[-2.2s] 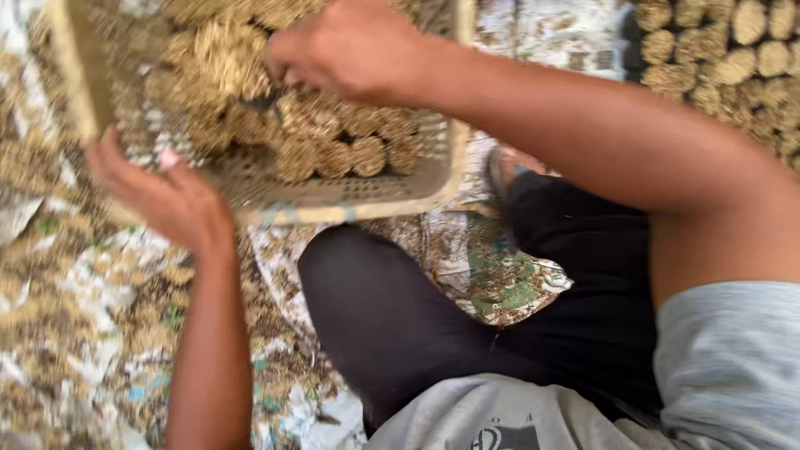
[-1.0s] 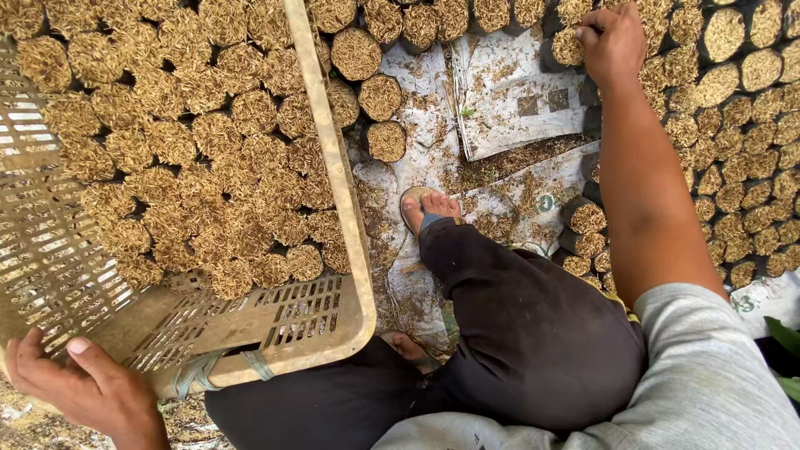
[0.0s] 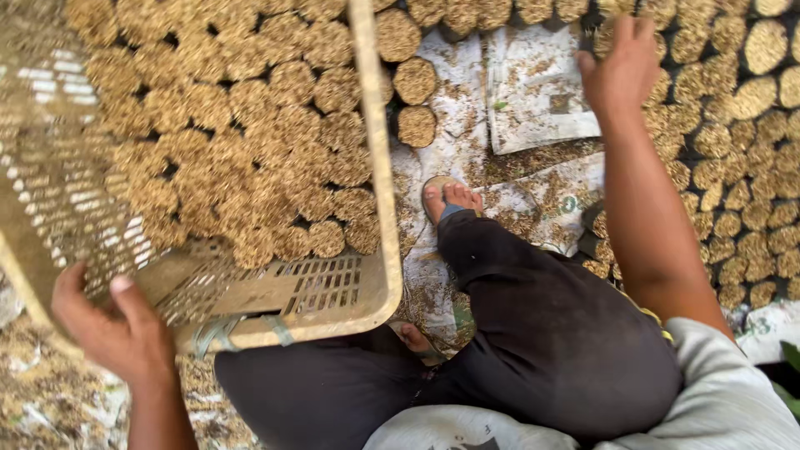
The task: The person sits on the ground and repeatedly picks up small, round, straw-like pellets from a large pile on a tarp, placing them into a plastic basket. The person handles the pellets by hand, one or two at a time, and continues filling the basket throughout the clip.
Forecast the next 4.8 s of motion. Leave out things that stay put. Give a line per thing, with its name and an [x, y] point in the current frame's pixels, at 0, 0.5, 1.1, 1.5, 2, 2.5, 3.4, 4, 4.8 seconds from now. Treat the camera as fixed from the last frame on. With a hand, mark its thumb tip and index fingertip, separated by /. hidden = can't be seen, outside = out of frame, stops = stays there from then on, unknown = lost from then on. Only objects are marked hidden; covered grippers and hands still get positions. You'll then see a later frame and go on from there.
pair of husk-filled black bags: hidden [256, 261] [255, 259] [247, 269] [362, 159] [486, 93] [451, 66] stops
pair of husk-filled black bags: hidden hidden hidden [143, 249] [169, 194] [175, 197] [235, 146] [479, 55] [482, 63]
left hand: [119, 279]/[93, 272] [187, 269]/[181, 274] [148, 270]/[154, 271] [115, 265]/[118, 260] [186, 212]/[162, 217] [184, 217]/[161, 228] [206, 161]/[197, 148] [493, 69]/[485, 72] unknown
right hand: [580, 56]/[604, 29] [313, 235]/[313, 234] [261, 254]/[263, 237] [252, 261]/[257, 252] [401, 154]/[401, 146] [495, 96]/[500, 91] [500, 87]/[506, 72] [519, 113]/[524, 87] [509, 77]/[519, 51]

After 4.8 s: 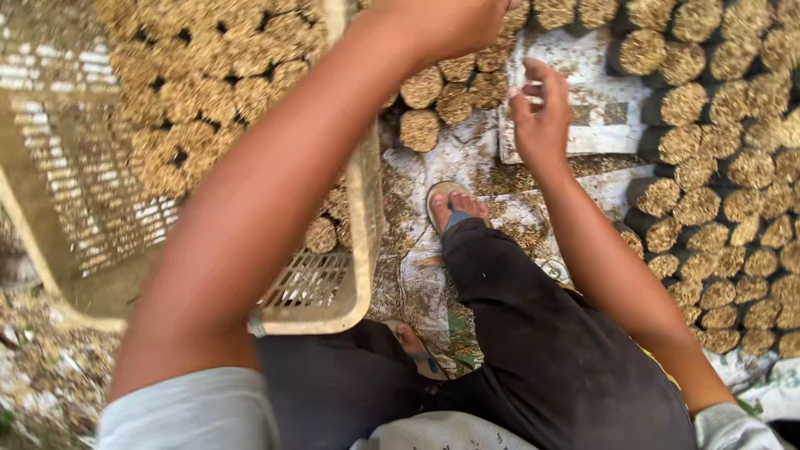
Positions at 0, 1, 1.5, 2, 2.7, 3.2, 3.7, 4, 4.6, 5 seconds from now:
pair of husk-filled black bags: hidden [247, 214] [245, 213] [198, 226] [552, 91] [529, 70] hidden hidden hidden hidden
pair of husk-filled black bags: hidden [195, 169] [193, 170] [197, 163] [187, 160] [155, 178] [574, 104] [601, 86] [570, 71] hidden
right hand: [510, 91]/[522, 64] [232, 209]/[250, 201] [224, 214]/[241, 198] [190, 234]/[210, 216] [557, 97]/[567, 84] [528, 74]/[535, 69] [611, 92]/[610, 87] [614, 124]/[602, 111] [565, 107]/[583, 84] [500, 90]/[509, 60]

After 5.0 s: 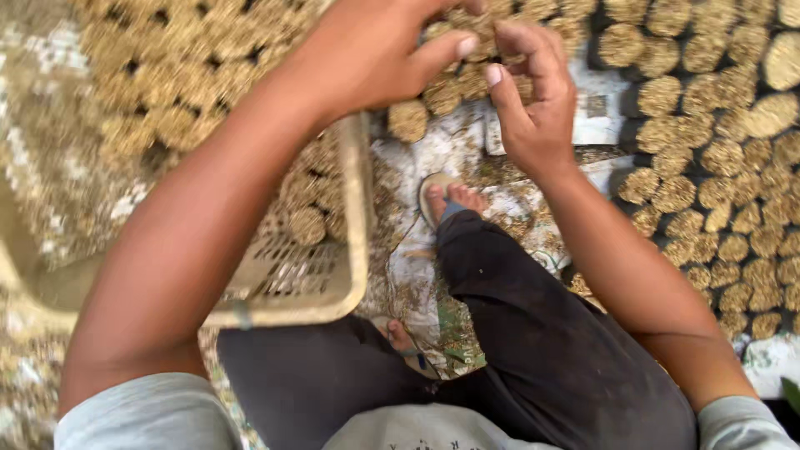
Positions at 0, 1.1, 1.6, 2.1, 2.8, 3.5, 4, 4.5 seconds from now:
pair of husk-filled black bags: hidden [260, 202] [198, 229] [601, 114] [579, 92] [586, 77] [586, 72] hidden
right hand: [494, 77]/[503, 47] [291, 214]/[293, 210] [227, 235]/[224, 227] [609, 122]/[617, 120] [588, 90]/[590, 90] [579, 92]/[601, 102] [596, 82]/[613, 89] [394, 142]/[403, 130]

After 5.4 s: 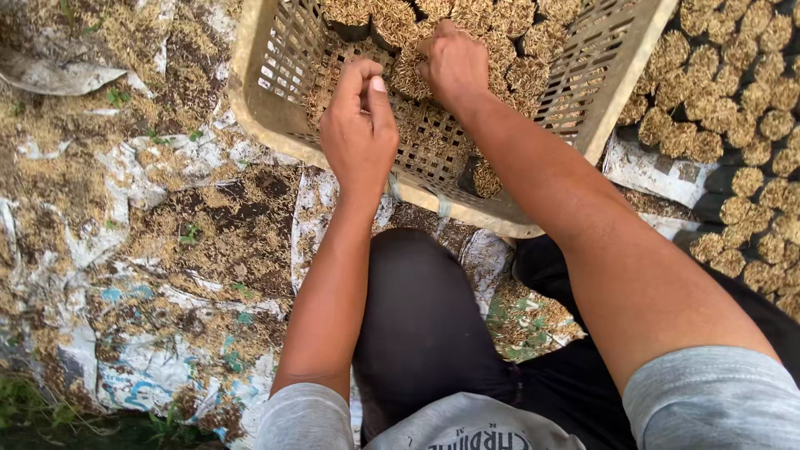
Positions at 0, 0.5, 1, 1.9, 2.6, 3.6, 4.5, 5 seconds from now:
pair of husk-filled black bags: [416, 63] [412, 62] [788, 133] [728, 175] hidden hidden hidden hidden
pair of husk-filled black bags: [369, 18] [369, 18] [369, 18] [369, 18] [369, 18] [371, 15] outside outside
pair of husk-filled black bags: hidden hidden hidden hidden hidden outside [640, 114] [798, 199]
left hand: [376, 86]/[379, 70] [375, 84]/[380, 74] [361, 82]/[372, 76] [353, 81]/[364, 82] [403, 109]/[391, 103] [381, 24]/[369, 18] outside [765, 164]/[770, 172]
right hand: [424, 62]/[425, 57] [418, 53]/[421, 53] [799, 136]/outside [732, 178]/[721, 174] [739, 84]/[770, 68] outside unknown

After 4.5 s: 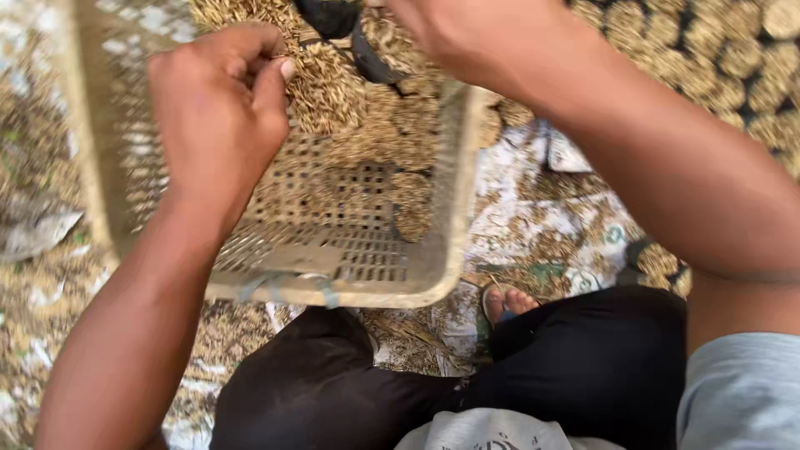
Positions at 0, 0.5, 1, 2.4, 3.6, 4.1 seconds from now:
pair of husk-filled black bags: [288, 63] [753, 156] [642, 180] [647, 156] hidden hidden
pair of husk-filled black bags: [535, 133] [752, 176] [685, 215] [678, 199] hidden hidden
left hand: [283, 68]/[283, 66] [692, 153]/[701, 160] [618, 176]/[622, 185] [632, 169]/[614, 165] unknown

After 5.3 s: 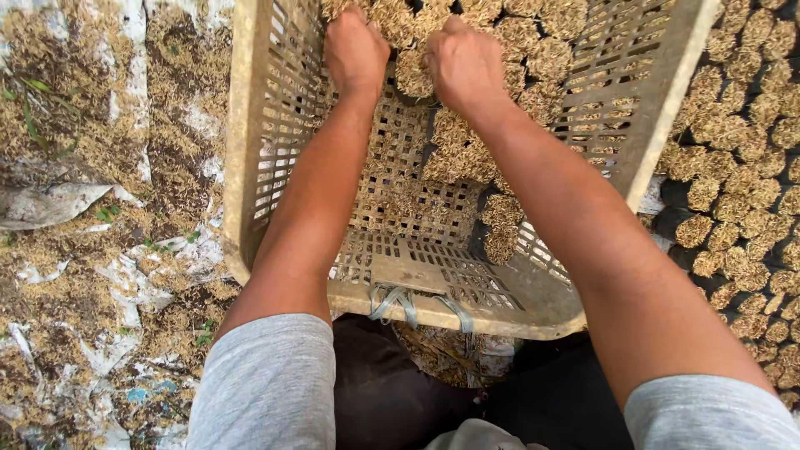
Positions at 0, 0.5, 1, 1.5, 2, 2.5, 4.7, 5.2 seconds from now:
pair of husk-filled black bags: [369, 18] [382, 24] [798, 217] [652, 216] [640, 203] [641, 195] hidden hidden
pair of husk-filled black bags: [421, 53] [463, 52] [769, 196] [680, 210] [686, 218] hidden hidden hidden
pair of husk-filled black bags: hidden hidden hidden hidden hidden hidden [688, 242] [668, 216]
pair of husk-filled black bags: hidden hidden hidden hidden hidden hidden [699, 203] [722, 223]
left hand: [365, 29]/[365, 30] [352, 10]/[355, 14] [781, 181]/[784, 185] [632, 218]/[640, 216] [634, 201]/[638, 199] [648, 217]/[637, 203] [664, 210]/[694, 217] [656, 210]/[656, 209]
right hand: [437, 50]/[442, 58] [499, 30]/[501, 39] outside [699, 214]/[689, 210] [669, 224]/[685, 193] [638, 214]/[664, 172] outside [739, 225]/[736, 219]

